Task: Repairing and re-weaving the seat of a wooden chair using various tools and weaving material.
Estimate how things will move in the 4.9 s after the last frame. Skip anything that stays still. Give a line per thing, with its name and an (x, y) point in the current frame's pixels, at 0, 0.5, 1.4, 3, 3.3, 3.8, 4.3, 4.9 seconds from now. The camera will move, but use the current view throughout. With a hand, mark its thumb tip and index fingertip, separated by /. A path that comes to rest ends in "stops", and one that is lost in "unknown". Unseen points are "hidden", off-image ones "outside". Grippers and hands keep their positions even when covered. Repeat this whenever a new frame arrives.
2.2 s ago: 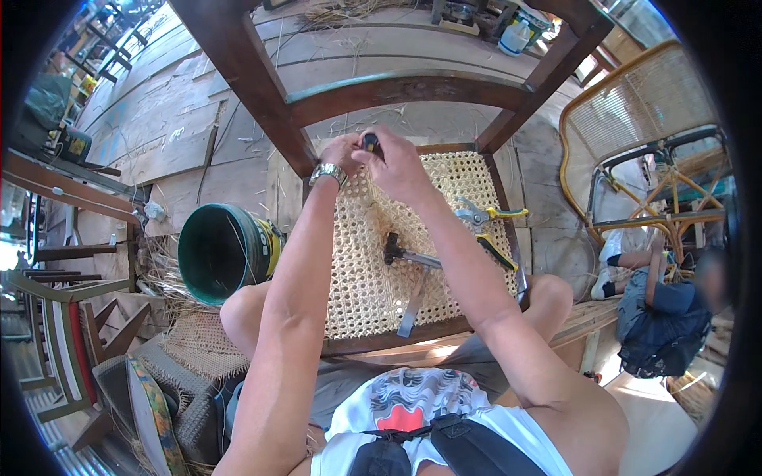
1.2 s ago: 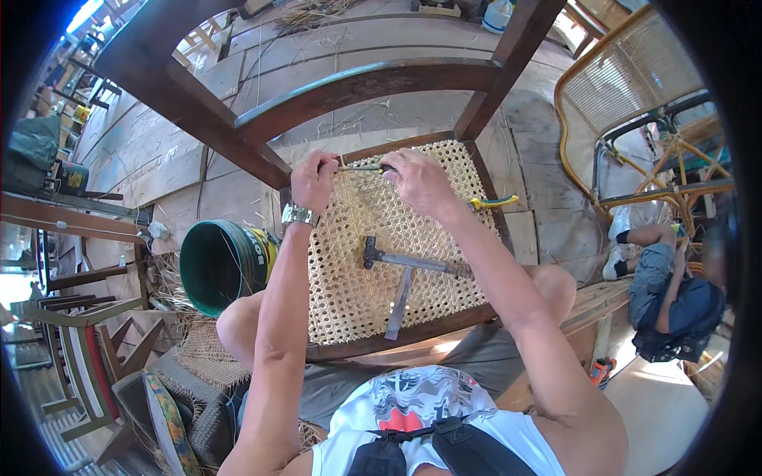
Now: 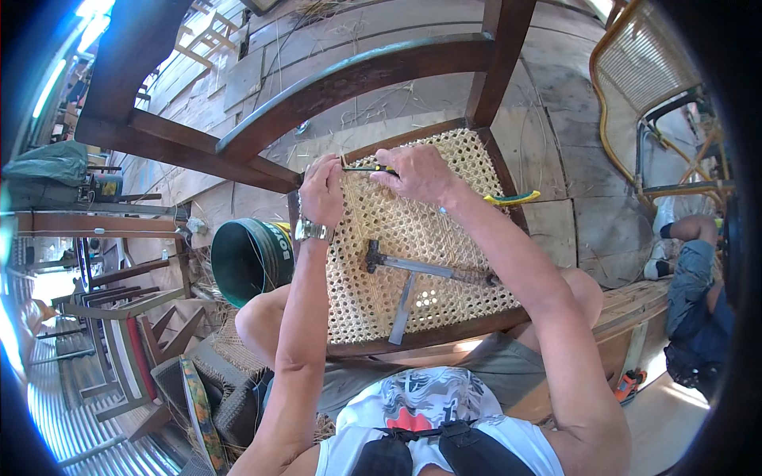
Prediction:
black and yellow screwdriver: (375, 169) (374, 173) (375, 167) (394, 149) (392, 166) (382, 167) (377, 167) (361, 154)
left hand: (337, 166)/(335, 162) (335, 179)/(335, 172) (334, 169)/(333, 166) (345, 170)/(341, 167) (348, 185)/(346, 168) (357, 192)/(345, 168) (359, 192)/(350, 167) (370, 190)/(357, 162)
right hand: (374, 177)/(386, 163) (375, 181)/(382, 165) (377, 172)/(388, 160) (400, 156)/(412, 145) (400, 174)/(404, 165) (392, 175)/(397, 166) (382, 169)/(390, 159) (332, 160)/(331, 149)

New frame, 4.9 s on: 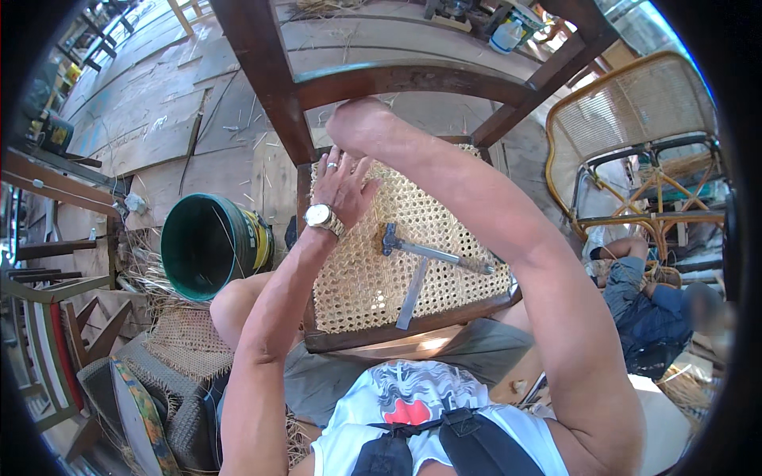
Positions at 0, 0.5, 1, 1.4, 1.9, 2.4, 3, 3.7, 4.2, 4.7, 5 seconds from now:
black and yellow screwdriver: (379, 146) (367, 135) (368, 135) (368, 135) (365, 134) (365, 135) (376, 132) (424, 187) (397, 156) (393, 159) (393, 164)
metal hammer: (431, 253) (422, 251) (412, 149) (438, 206) (428, 249) stops
left hand: (379, 180)/(370, 153) (376, 178)/(364, 151) (376, 177)/(365, 152) (374, 177)/(362, 151) (377, 179)/(364, 150) (377, 182)/(364, 151) (378, 181)/(363, 151) (366, 151)/(364, 142) (356, 156)/(356, 142) stops
right hand: (355, 143)/(351, 134) (428, 264)/(435, 249) (426, 170)/(430, 146) (442, 219)/(448, 212) (383, 148)/(386, 110) (360, 136)/(368, 119) (360, 136)/(377, 127) (432, 208)/(425, 202) (412, 166)/(414, 155) (402, 167)/(406, 158) (403, 173)/(405, 164)

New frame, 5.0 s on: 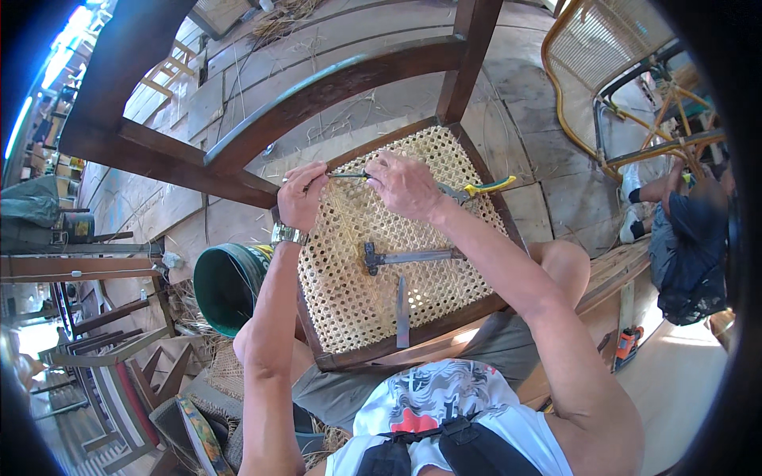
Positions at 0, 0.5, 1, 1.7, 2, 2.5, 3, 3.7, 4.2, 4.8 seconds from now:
black and yellow screwdriver: (358, 176) (359, 179) (382, 159) (379, 165) (385, 163) (365, 169) (346, 159) (324, 149) stops
metal hammer: (413, 256) (413, 256) (413, 256) (413, 256) (413, 256) (413, 256) (413, 256) (423, 250) (342, 170) (424, 253)
left hand: (324, 178)/(324, 167) (323, 183)/(324, 175) (323, 175)/(323, 169) (326, 171)/(322, 169) (327, 156)/(321, 159) (328, 178)/(319, 163) (329, 174)/(324, 167) (341, 166)/(336, 164) (341, 166)/(334, 165) (344, 194)/(325, 169)
right hand: (372, 182)/(372, 171) (371, 184)/(374, 178) (393, 169)/(394, 157) (392, 175)/(394, 164) (395, 168)/(396, 161) (381, 174)/(382, 166) (348, 166)/(348, 159) (446, 259)/(450, 238) (386, 196)/(376, 156) (450, 263)/(455, 254)

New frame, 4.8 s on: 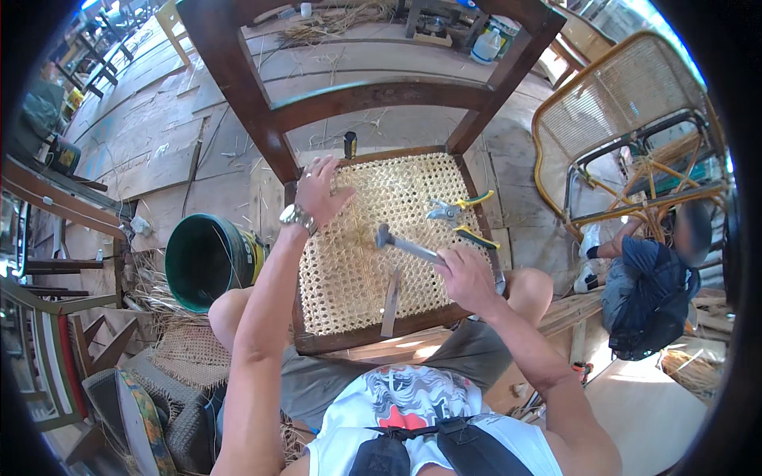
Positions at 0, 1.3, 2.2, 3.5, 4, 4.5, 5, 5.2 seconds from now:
black and yellow screwdriver: (350, 145) (330, 145) (437, 119) hidden hidden hidden hidden hidden
metal hammer: (420, 251) (417, 268) stops
yellow-handled pruning shears: (461, 214) (461, 214) (461, 214) (461, 214) (461, 214) (459, 225) (485, 232) (525, 330)
wooden chair with woven cane seat: (387, 228) (387, 228) (387, 228) (386, 234) (385, 221) (385, 217) (379, 198) (379, 198)
left hand: (354, 190)/(340, 165) (358, 211)/(338, 180) (324, 257)/(295, 232) (340, 354)/(291, 302) (337, 340)/(291, 291) (313, 283)/(273, 242) (321, 242)/(286, 222) (322, 242)/(282, 221)
right hand: (441, 265)/(446, 257) (329, 153)/(338, 140) (465, 103)/(447, 108) (495, 254)/(494, 262) (495, 239)/(487, 247) (448, 234)/(477, 204) (473, 239)/(489, 214) (516, 315)/(530, 306)

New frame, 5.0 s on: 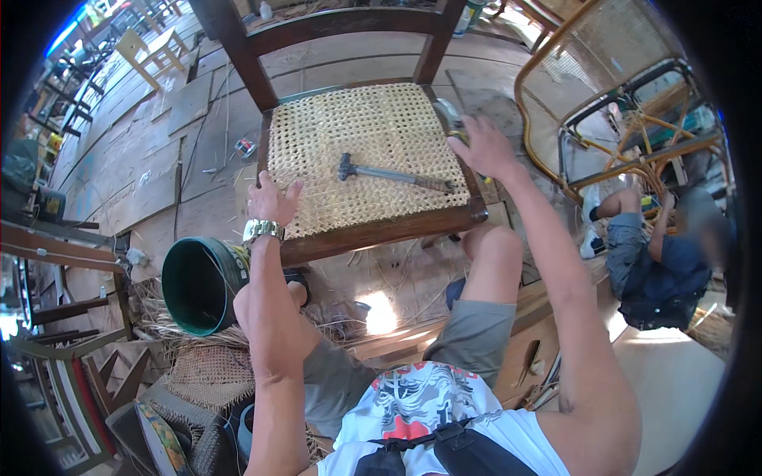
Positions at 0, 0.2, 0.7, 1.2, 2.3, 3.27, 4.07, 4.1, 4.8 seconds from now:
metal hammer: (392, 175) (392, 175) (392, 175) (388, 175) (541, 316) stops
yellow-handled pruning shears: (457, 129) (536, 234) (513, 369) stops
tied bundle of rattan strips: (179, 340) (179, 340) (179, 340) (179, 340) (179, 340) (179, 340) (192, 350) (188, 355) (182, 375)
left hand: (299, 186)/(263, 176) (300, 186)/(259, 175) (305, 195)/(270, 177) (302, 207)/(275, 185) (314, 215)/(290, 192) (254, 407)/(250, 401) (216, 362)/(219, 362) (213, 364)/(215, 364) (209, 381)/(208, 376)
right hand: (452, 152)/(462, 128) (523, 231)/(536, 223) (503, 358)/(518, 347) (419, 186)/(426, 168) (529, 362)/(535, 359) (451, 152)/(460, 154) (328, 296)/(324, 286) (305, 318)/(298, 308) (256, 409)/(253, 400)

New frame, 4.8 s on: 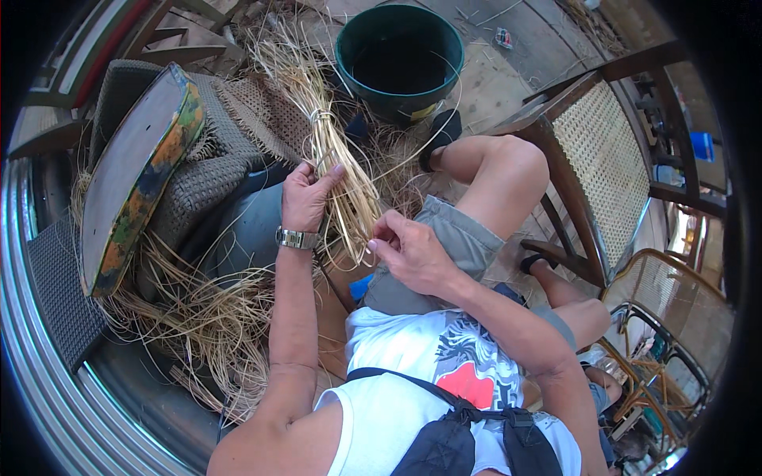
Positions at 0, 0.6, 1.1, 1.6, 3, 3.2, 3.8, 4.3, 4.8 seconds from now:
tied bundle of rattan strips: (324, 133) (323, 140) (319, 140) (393, 142) (369, 144) (385, 127) stops
single long rattan strip: (370, 242) (372, 255) (376, 256) (412, 202) (637, 297) (627, 223) (602, 183) (561, 120) (527, 124)
left hand: (339, 167)/(335, 158) (314, 161)/(330, 161) (303, 164)/(320, 169) (359, 156)/(379, 148) (333, 171)/(315, 157) (468, 159)/(471, 104) (494, 50)/(484, 50) outside (333, 39)/(332, 50)
right hand: (375, 246)/(380, 235) (378, 249)/(376, 243) (381, 247)/(376, 241) (409, 219)/(404, 221) (676, 305)/(676, 298) (631, 249)/(628, 238) (642, 302)/(642, 302) (650, 321)/(650, 321) unknown

